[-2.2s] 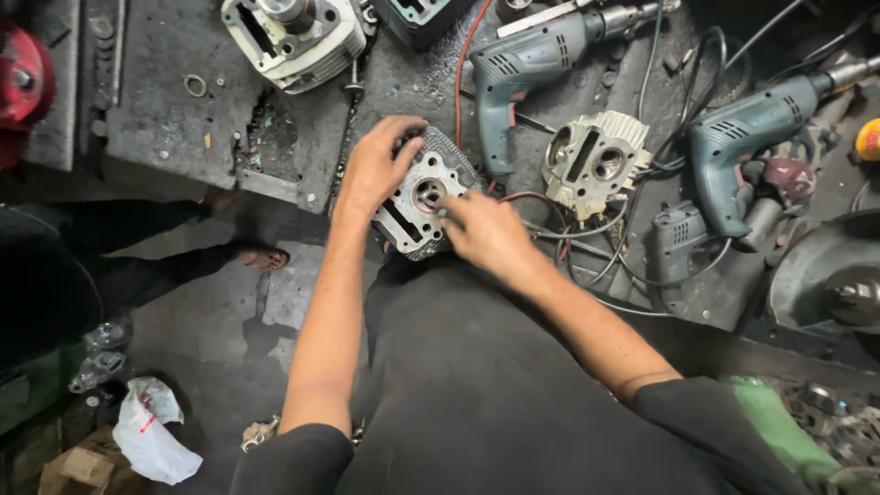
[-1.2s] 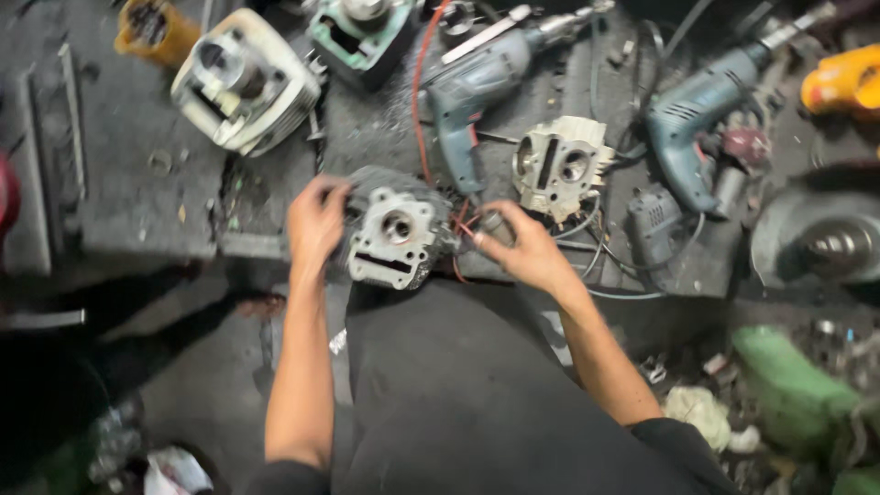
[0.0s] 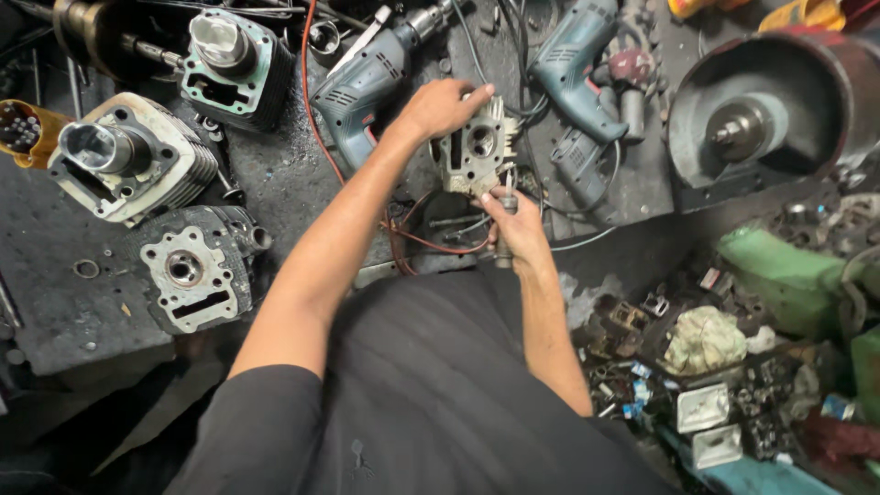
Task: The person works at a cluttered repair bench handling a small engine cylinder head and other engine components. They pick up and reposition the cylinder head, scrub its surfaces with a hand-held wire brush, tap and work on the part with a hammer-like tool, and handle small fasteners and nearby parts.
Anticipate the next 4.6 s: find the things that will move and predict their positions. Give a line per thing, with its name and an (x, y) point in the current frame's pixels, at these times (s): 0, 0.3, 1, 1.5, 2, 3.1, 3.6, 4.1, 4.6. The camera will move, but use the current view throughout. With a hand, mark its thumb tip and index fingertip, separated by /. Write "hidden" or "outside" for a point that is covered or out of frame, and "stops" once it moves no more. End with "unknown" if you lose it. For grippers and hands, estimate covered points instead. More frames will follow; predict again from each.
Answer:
beige cylinder head with hose: (476, 146) (432, 186) (312, 254) (317, 214) (314, 234) (307, 235) (304, 234) (298, 234) (296, 236)
cylindrical hand tool with metal tip: (506, 224) (512, 207) (316, 190) (345, 172) (452, 180) (440, 174) (416, 186) (391, 199) (415, 206)
blue-grey drill with orange cord: (357, 88) (357, 88) (357, 88) (357, 88) (357, 88) (357, 88) (357, 88) (357, 77) (395, 70)
left hand: (498, 89)/(476, 93) (398, 161)/(385, 139) (339, 291)/(273, 276) (346, 219)/(314, 179) (314, 243)/(322, 222) (282, 246)/(296, 236) (284, 244)/(294, 232) (270, 245)/(285, 233) (271, 248)/(283, 235)
right hand: (486, 199)/(486, 193) (478, 206)/(482, 199) (298, 207)/(298, 182) (337, 192)/(325, 152) (429, 173)/(439, 161) (413, 178)/(420, 173) (344, 169)/(399, 106) (369, 156)/(343, 167) (399, 150)/(380, 153)

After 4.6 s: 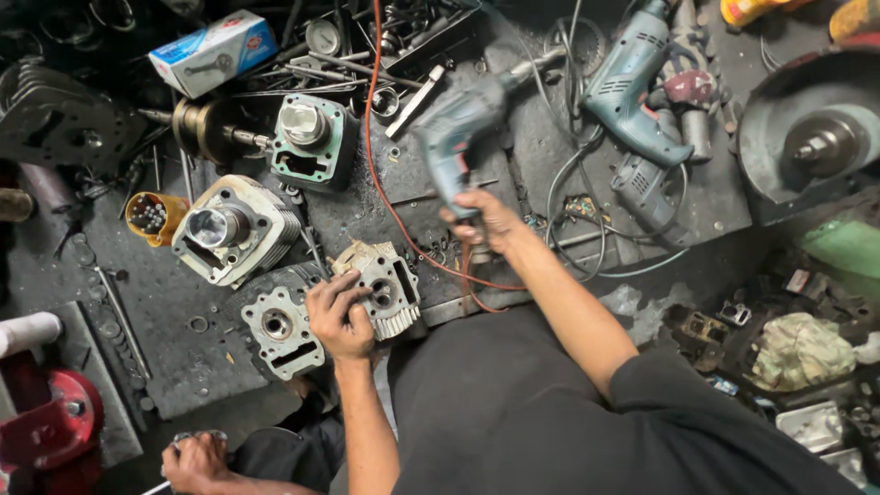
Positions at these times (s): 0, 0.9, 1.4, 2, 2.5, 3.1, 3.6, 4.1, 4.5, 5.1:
beige cylinder head with hose: (377, 290) (375, 287) (380, 286) (426, 266) (415, 266) (362, 218) (345, 225) (352, 229) stops
cylindrical hand tool with metal tip: (478, 247) (475, 232) (432, 286) (468, 261) (503, 211) (476, 203) (430, 179) (413, 173) (397, 167) (410, 160)
blue-grey drill with orange cord: (455, 129) (509, 98) stops
left hand: (356, 303)/(365, 290) (362, 302)/(368, 291) (376, 296)/(379, 285) (449, 271)/(434, 241) (456, 291)/(411, 236) (394, 227)/(342, 187) (354, 231)/(289, 215) (360, 236)/(331, 205) (360, 237)/(341, 209) (369, 235)/(343, 206)
right hand: (460, 198)/(441, 200) (466, 247)/(464, 220) (425, 300)/(420, 281) (464, 270)/(462, 258) (507, 232)/(508, 188) (490, 195)/(501, 160) (429, 180)/(450, 138) (403, 185)/(438, 129) (393, 170)/(424, 115) (404, 169)/(441, 116)

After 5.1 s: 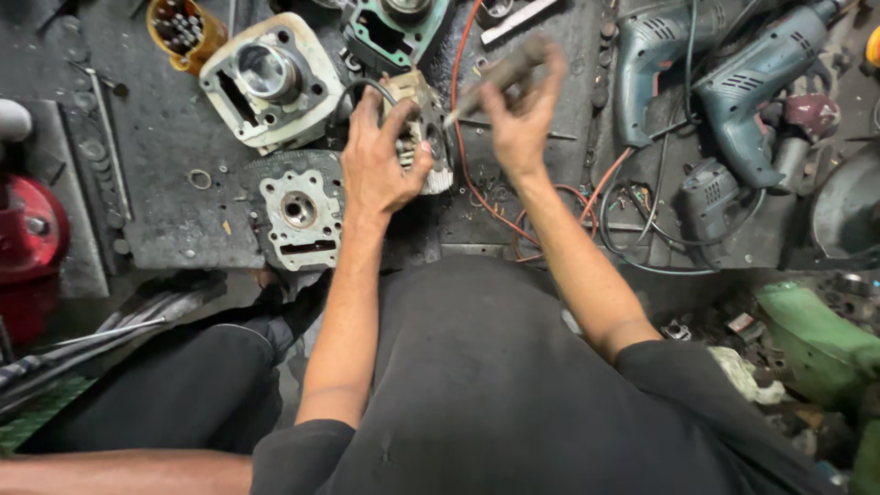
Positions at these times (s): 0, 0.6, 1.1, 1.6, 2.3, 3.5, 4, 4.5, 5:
cylindrical hand tool with metal tip: (500, 77) (495, 90) (488, 89) (534, 82) (498, 95) (514, 85) (494, 93) (534, 83) (531, 75)
right hand: (491, 85)/(556, 38) (484, 98)/(550, 51) (475, 103)/(540, 49) (501, 97)/(572, 63) (483, 109)/(555, 63) (492, 102)/(562, 64) (480, 108)/(553, 55) (499, 104)/(577, 70) (499, 101)/(581, 57)

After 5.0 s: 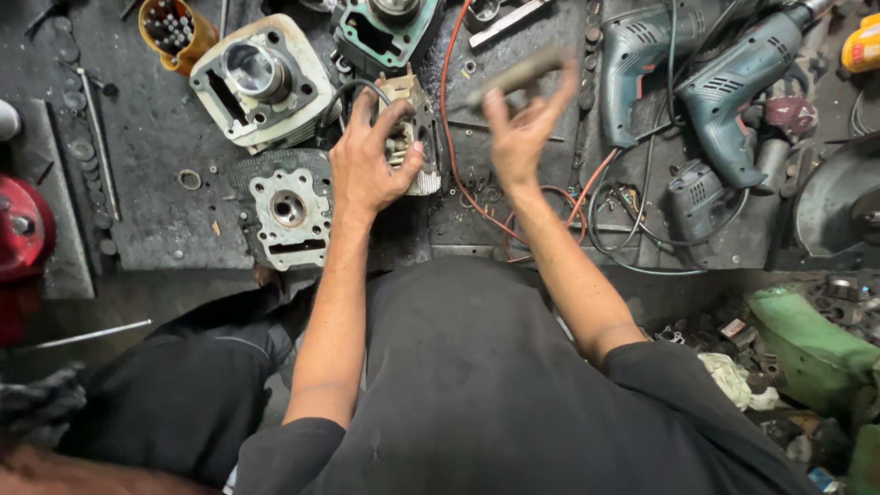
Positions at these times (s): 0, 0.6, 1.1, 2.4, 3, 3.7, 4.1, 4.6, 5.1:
beige cylinder head with hose: (404, 133) (405, 133) (402, 134) (403, 136) (403, 136) (403, 134) (407, 131) (399, 120) (397, 114)
cylindrical hand tool with metal tip: (517, 77) (520, 67) (483, 91) (486, 103) (491, 108) (483, 180) (472, 173) (482, 144) (472, 120)
left hand: (418, 149)/(406, 107) (419, 147)/(406, 103) (414, 146)/(400, 104) (415, 147)/(403, 107) (416, 145)/(405, 107) (417, 146)/(408, 109) (415, 141)/(402, 104) (386, 120)/(367, 95) (383, 118)/(362, 93)
right hand: (486, 102)/(565, 59) (481, 98)/(557, 54) (464, 110)/(540, 61) (448, 133)/(518, 82) (454, 137)/(529, 97) (447, 175)/(502, 176) (452, 174)/(503, 177) (465, 158)/(532, 123) (468, 121)/(536, 92)

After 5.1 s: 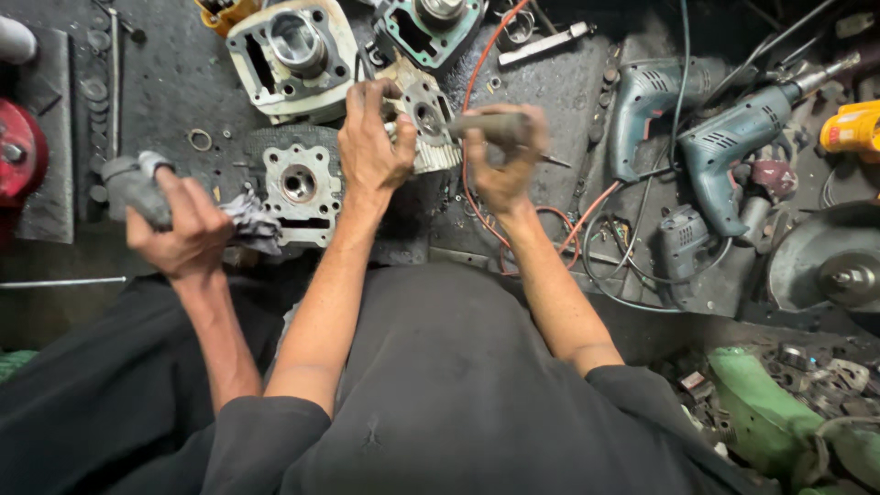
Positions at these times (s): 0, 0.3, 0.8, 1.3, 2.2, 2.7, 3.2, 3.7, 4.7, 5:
cylindrical hand tool with metal tip: (492, 128) (486, 128) (510, 138) (528, 115) (510, 108) (536, 90) (532, 93) (529, 99) (505, 106) (497, 113)
left hand: (406, 113)/(390, 86) (411, 117)/(394, 89) (412, 119)/(397, 90) (415, 120)/(398, 89) (418, 123)/(402, 88) (419, 123)/(404, 91) (421, 124)/(402, 88) (421, 127)/(403, 91) stops
right hand: (487, 129)/(557, 110) (482, 135)/(545, 117) (488, 139)/(554, 125) (505, 123)/(574, 98) (490, 116)/(550, 78) (509, 100)/(577, 62) (509, 100)/(576, 61) (503, 104)/(566, 67) (489, 113)/(549, 72) (479, 120)/(530, 75)

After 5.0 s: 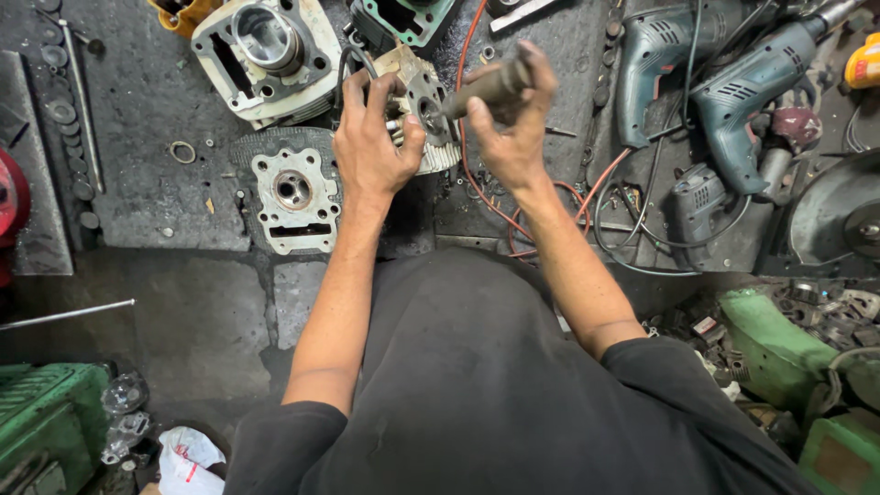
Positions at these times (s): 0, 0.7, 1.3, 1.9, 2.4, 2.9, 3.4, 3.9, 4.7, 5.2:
beige cylinder head with hose: (418, 110) (415, 109) (414, 113) (416, 114) (416, 115) (416, 115) (416, 116) (437, 121) (444, 107) (441, 112)
cylindrical hand tool with metal tip: (492, 89) (495, 105) (471, 107) (476, 111) (470, 118) (561, 81) (587, 134) (541, 183) (493, 144) (501, 136)
left hand: (415, 117)/(392, 76) (415, 119)/(395, 78) (426, 124)/(407, 78) (427, 126)/(408, 80) (424, 126)/(407, 81) (423, 127)/(406, 83) (424, 129)/(416, 84) (444, 130)/(450, 79) (468, 98)/(471, 56) (471, 94)/(471, 50)
right hand: (473, 99)/(526, 44) (478, 115)/(528, 76) (463, 123)/(491, 71) (464, 126)/(493, 76) (462, 131)/(490, 81) (546, 85)/(606, 63) (610, 133)/(582, 127) (545, 166)/(537, 139) (477, 145)/(482, 131) (481, 143)/(488, 127)

